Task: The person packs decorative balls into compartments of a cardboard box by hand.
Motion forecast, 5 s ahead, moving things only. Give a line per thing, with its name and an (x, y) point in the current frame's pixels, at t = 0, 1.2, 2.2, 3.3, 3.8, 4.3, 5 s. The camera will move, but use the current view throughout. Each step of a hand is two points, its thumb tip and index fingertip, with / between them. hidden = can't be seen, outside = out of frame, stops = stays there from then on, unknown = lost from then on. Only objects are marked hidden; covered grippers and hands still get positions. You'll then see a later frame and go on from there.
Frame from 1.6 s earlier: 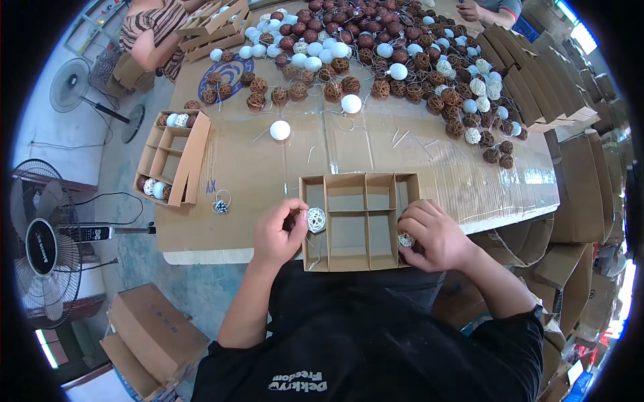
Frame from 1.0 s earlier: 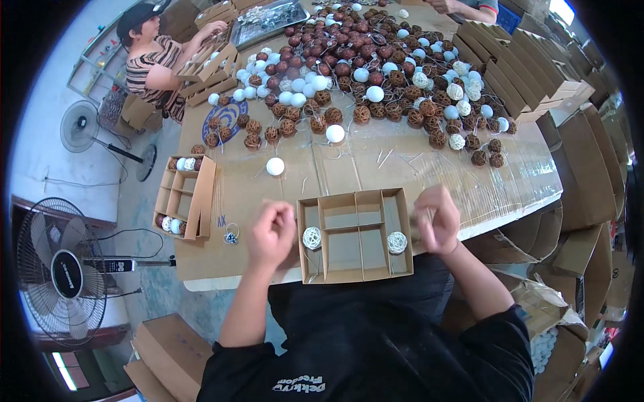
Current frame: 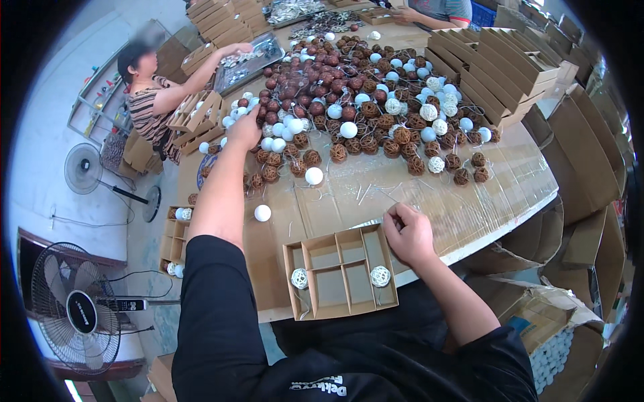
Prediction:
dark red glitter ball: hidden (244, 117) (297, 266) (281, 252) (271, 254) (280, 260) (293, 256)
dark red glitter ball: hidden (242, 131) (388, 255) (390, 289) stops
left hand: (257, 129)/(256, 103) (240, 117)/(247, 117) (291, 260)/(292, 250) (278, 255)/(274, 240) (261, 258)/(262, 241) (276, 262)/(275, 247) (299, 264)/(291, 250)
right hand: (386, 217)/(391, 219) (386, 216)/(391, 219) (388, 264)/(389, 240) (392, 301)/(383, 275) stops

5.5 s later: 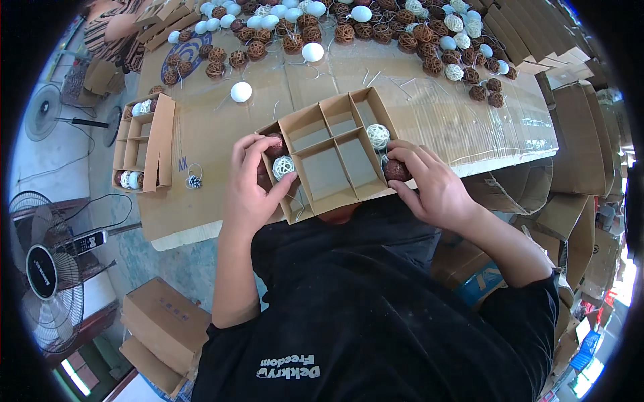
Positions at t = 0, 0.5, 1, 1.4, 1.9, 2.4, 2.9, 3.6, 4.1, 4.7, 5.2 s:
divided cardboard box: (332, 155) (329, 157) (329, 156) (330, 157) (330, 156) (331, 156) (334, 154) (333, 140) stops
white wicker ball: (284, 169) (282, 168) (282, 168) (281, 169) (279, 164) (277, 160) (278, 150) (279, 131) stops
white wicker ball: (377, 137) (377, 137) (377, 137) (377, 137) (377, 139) (383, 155) (383, 157) (384, 139) stops
dark red glitter ball: (275, 146) (271, 146) (271, 146) (270, 147) (269, 145) (268, 141) (273, 129) (274, 117) (275, 109) stops
left hand: (290, 174)/(276, 141) (289, 173)/(276, 145) (290, 169)/(278, 143) (286, 177)/(276, 137) (289, 172)/(279, 130) (292, 169)/(280, 130) (291, 160)/(281, 120) (285, 151)/(281, 106) (253, 43)/(248, 24) (219, 69)/(210, 56) (224, 63)/(215, 55)
right hand: (396, 185)/(396, 153) (392, 180)/(398, 160) (388, 162)/(391, 155) (393, 165)/(391, 156) (366, 164)/(375, 119) (368, 169)/(378, 140) (363, 175)/(382, 142) (397, 138)/(390, 113) (405, 105)/(400, 114) stops

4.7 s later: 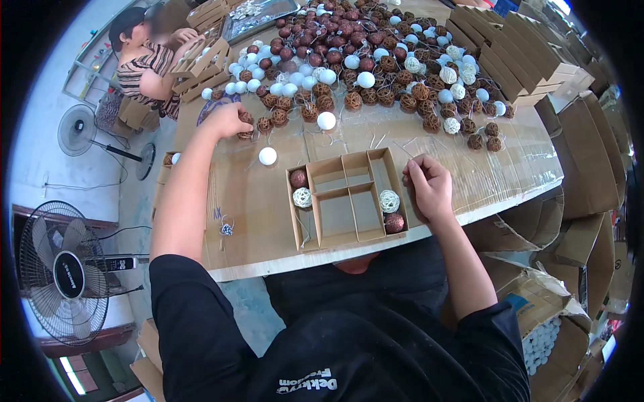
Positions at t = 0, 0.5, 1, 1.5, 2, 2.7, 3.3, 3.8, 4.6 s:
divided cardboard box: (347, 199) (347, 199) (347, 199) (347, 199) (347, 199) (347, 199) (347, 199) (335, 189) (335, 190)
smooth white ball: (268, 156) (268, 156) (269, 154) (291, 224) (301, 207) (302, 205) (301, 208) (297, 202) (299, 193)
smooth white ball: (326, 121) (326, 121) (326, 121) (326, 121) (326, 121) (329, 113) (392, 166) (381, 167) (380, 178)
left hand: (248, 128)/(240, 115) (252, 122)/(244, 113) (279, 159)/(267, 149) (298, 236)/(301, 213) (308, 219)/(304, 195) (310, 209)/(302, 192) (306, 217)/(299, 201) (303, 208)/(295, 190) (303, 199)/(295, 185)
right hand: (409, 162)/(407, 172) (409, 161)/(407, 168) (407, 163)/(406, 169) (406, 166)/(407, 170) (407, 165)/(408, 168) (324, 120)/(332, 103) (382, 178)/(396, 155) (382, 171)/(382, 155) (386, 176)/(386, 167)

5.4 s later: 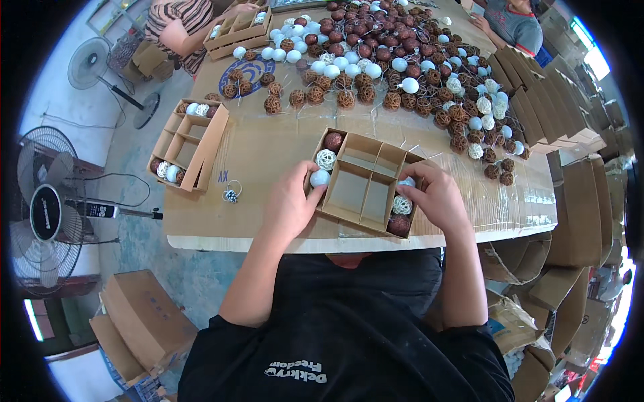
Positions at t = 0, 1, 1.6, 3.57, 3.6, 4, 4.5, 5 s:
divided cardboard box: (364, 183) (375, 193) stops
smooth white ball: (320, 178) (332, 195) stops
brown wicker ball: (273, 105) (275, 100) (360, 202) (326, 212) (325, 213) (327, 217) (331, 217) (335, 218)
brown wicker ball: (275, 90) (287, 79) (429, 154) (410, 166) stops
left hand: (321, 188)/(314, 169) (276, 65)/(289, 73) (376, 169)/(374, 159) (322, 223)/(319, 201) (319, 223)/(318, 201) (321, 217)/(319, 205) (320, 206)/(314, 201) (318, 207)/(311, 205)
right hand: (402, 192)/(406, 178) (433, 171)/(434, 176) (425, 156)/(429, 146) (427, 170)/(429, 168) stops

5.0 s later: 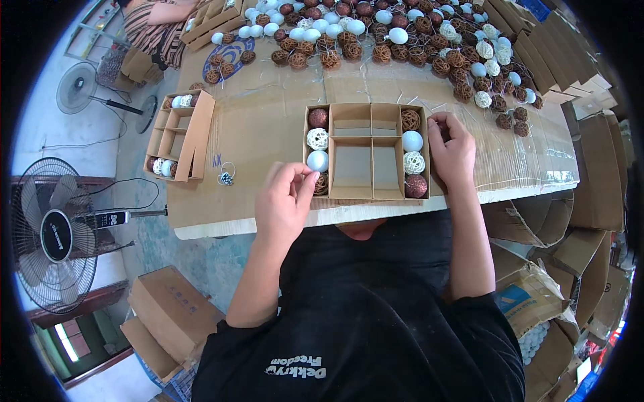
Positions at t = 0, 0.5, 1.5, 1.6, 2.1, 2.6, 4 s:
divided cardboard box: (366, 152) (365, 153) (161, 122) (168, 129) (165, 140) stops
brown wicker ball: (319, 184) (252, 180) (152, 178) stops
left hand: (315, 175)/(307, 174) (374, 181)/(334, 120) (136, 168)/(141, 175) (147, 173)/(149, 181) (262, 201)/(263, 191) (270, 198)/(271, 193) (385, 213)/(361, 203)

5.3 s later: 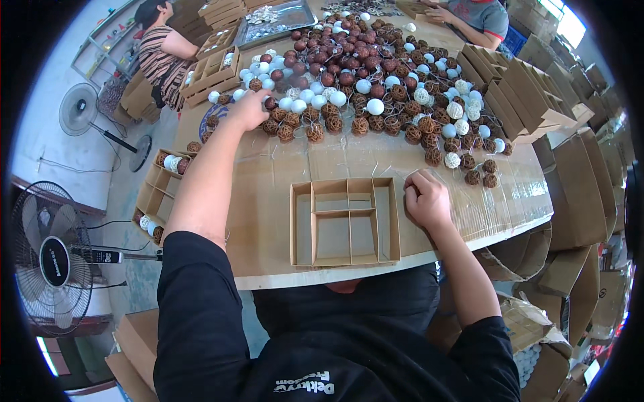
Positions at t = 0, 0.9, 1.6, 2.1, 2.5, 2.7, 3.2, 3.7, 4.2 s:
dark red glitter ball: (270, 103) (263, 74) (277, 86) (283, 91) (271, 144) (273, 129) (296, 200) (300, 189) (302, 189)
smooth white ball: hidden (280, 85) (302, 96) (299, 120) (293, 146) (295, 155) stops
left hand: (265, 115)/(268, 94) (263, 81)/(265, 69) (286, 94)/(281, 85) (291, 105)/(284, 87) (280, 137)/(272, 136) (289, 143)/(275, 133) (299, 215)/(302, 198) (307, 196)/(299, 176) (309, 196)/(308, 178)
right hand: (411, 186)/(410, 186) (410, 185)/(409, 185) (409, 183)/(407, 182) (408, 182)/(407, 181) (411, 182)/(409, 182) (411, 182)/(410, 182) (414, 182)/(412, 182) (399, 153)/(397, 149) (354, 81)/(349, 72)

